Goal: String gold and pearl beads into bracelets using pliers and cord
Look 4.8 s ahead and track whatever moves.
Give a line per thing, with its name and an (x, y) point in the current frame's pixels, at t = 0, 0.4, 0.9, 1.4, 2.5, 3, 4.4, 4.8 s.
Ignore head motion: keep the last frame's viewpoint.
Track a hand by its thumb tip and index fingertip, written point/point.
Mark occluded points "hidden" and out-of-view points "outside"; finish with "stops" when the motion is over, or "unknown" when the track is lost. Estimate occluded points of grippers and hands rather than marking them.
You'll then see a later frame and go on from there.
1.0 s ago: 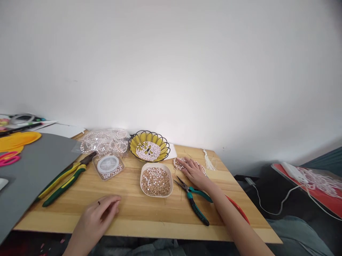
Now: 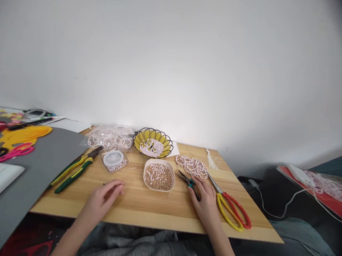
small clear plastic bag: hidden hidden (123, 143) (140, 157) (159, 181) stops
pearl bracelet with gold clasp: hidden hidden (123, 144) (140, 157) (160, 179) stops
left hand: (120, 187)/(124, 187) (109, 145)/(107, 146) (123, 139)/(120, 137) (133, 148)/(129, 149) (151, 169)/(155, 168) (152, 169)/(154, 168) (152, 168)/(150, 170) (153, 166)/(149, 171)
right hand: (191, 187)/(190, 178) (193, 187)/(193, 179) (195, 187)/(197, 179) (193, 181)/(192, 174) (157, 166)/(158, 172) stops

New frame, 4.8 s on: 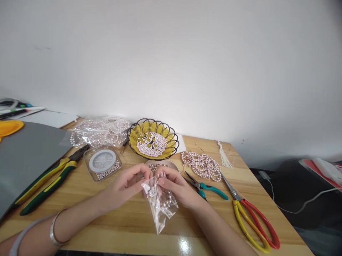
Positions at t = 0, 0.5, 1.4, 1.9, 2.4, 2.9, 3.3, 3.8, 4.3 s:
small clear plastic bag: (159, 201) (159, 197) (159, 199) (161, 205) (160, 200) (161, 203) (159, 200) (159, 196) (157, 192)
left hand: (150, 180)/(146, 185) (151, 178)/(152, 177) (152, 180)/(142, 184) (153, 186)/(140, 191) (155, 189)/(152, 182) (155, 184)/(151, 187) (156, 188)/(155, 189) (158, 189)/(156, 194) (156, 185)/(161, 185)
right hand: (157, 179)/(159, 186) (157, 174)/(160, 182) (154, 186)/(160, 185) (156, 193)/(163, 189) (155, 189)/(159, 185) (155, 185)/(156, 193) (156, 183)/(157, 195) (157, 181)/(159, 192) (156, 186)/(161, 198)

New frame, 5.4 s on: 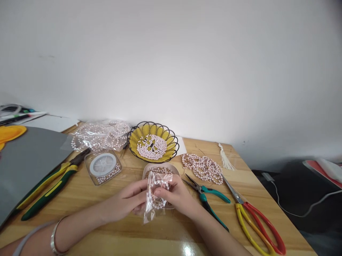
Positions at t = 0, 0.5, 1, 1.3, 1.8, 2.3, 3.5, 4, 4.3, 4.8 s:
small clear plastic bag: (157, 195) (153, 196) (156, 198) (157, 195) (160, 188) (158, 184) (157, 205) (151, 198) (152, 186) (152, 188)
pearl bracelet with gold clasp: (159, 193) (156, 197) (157, 197) (159, 195) (162, 185) (161, 182) (158, 206) (152, 200) (153, 190) (154, 190)
left hand: (156, 191)/(164, 196) (150, 185)/(157, 181) (149, 183)/(142, 197) (150, 180)/(147, 194) (154, 189)/(156, 197) (151, 184)/(152, 195) (152, 192)/(151, 196) (144, 179)/(136, 194) (136, 170)/(141, 181) (146, 173)/(146, 178)
right hand: (152, 191)/(157, 197) (156, 191)/(157, 210) (160, 190)/(154, 202) (160, 184)/(159, 198) (160, 180)/(155, 191) (153, 190)/(150, 196) (159, 234)/(163, 222) (158, 189)/(163, 206) (160, 179)/(158, 196) (160, 178)/(162, 192)

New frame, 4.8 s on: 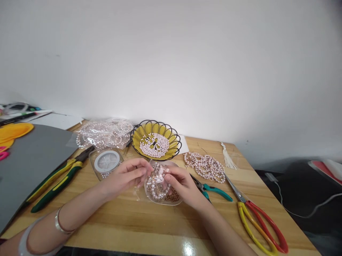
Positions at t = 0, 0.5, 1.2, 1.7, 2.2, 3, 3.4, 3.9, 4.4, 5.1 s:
small clear plastic bag: (156, 183) (158, 186) (196, 187) (185, 175) (174, 163) stops
pearl bracelet with gold clasp: (157, 186) (158, 186) (150, 169) (156, 181) (164, 181) (162, 181) (160, 184) (161, 187) stops
left hand: (150, 169)/(149, 175) (153, 187)/(158, 181) (147, 160)/(146, 165) (155, 173)/(157, 176) (156, 181)/(156, 188) (157, 184)/(160, 183) (155, 179)/(156, 177) (155, 170)/(158, 171) stops
right hand: (163, 174)/(165, 188) (162, 175)/(171, 188) (189, 172)/(197, 183) (159, 173)/(165, 179) (156, 179)/(156, 177) (162, 175)/(162, 178) (154, 185)/(158, 184) (162, 181)/(166, 188) (164, 182)/(168, 188) (165, 181)/(169, 188)

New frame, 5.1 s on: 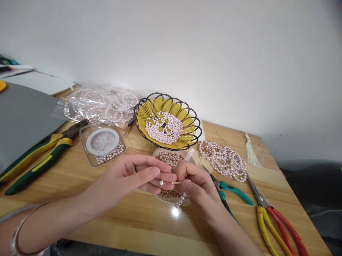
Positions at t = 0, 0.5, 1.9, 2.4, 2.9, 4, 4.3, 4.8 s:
small clear plastic bag: (197, 159) (197, 159) (197, 159) (217, 163) (175, 184) (207, 130) hidden hidden
pearl bracelet with gold clasp: (176, 191) (178, 192) (224, 154) hidden hidden hidden hidden hidden
left hand: (165, 168)/(171, 170) (168, 180)/(171, 171) (154, 151)/(156, 158) (160, 170)/(165, 163) (164, 176)/(163, 175) (163, 174)/(159, 181) (135, 138)/(139, 130) (120, 102)/(123, 103)
right hand: (179, 181)/(183, 190) (180, 181)/(185, 192) (226, 138)/(221, 148) (207, 157)/(208, 163) (173, 175)/(179, 164) (210, 139)/(207, 135) (245, 136)/(241, 136) (205, 149)/(201, 144)

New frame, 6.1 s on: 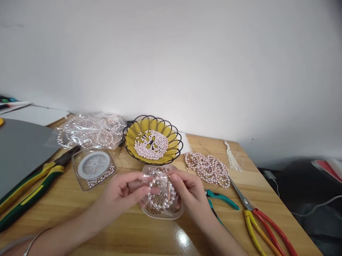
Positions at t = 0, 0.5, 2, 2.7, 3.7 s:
left hand: (152, 190)/(153, 182) (150, 190)/(152, 183) (149, 201)/(151, 189) (148, 200)/(151, 185) (149, 204)/(153, 179)
right hand: (169, 173)/(160, 184) (176, 174)/(170, 184) (178, 185)/(170, 183) (179, 182)/(176, 190) (179, 177)/(176, 186)

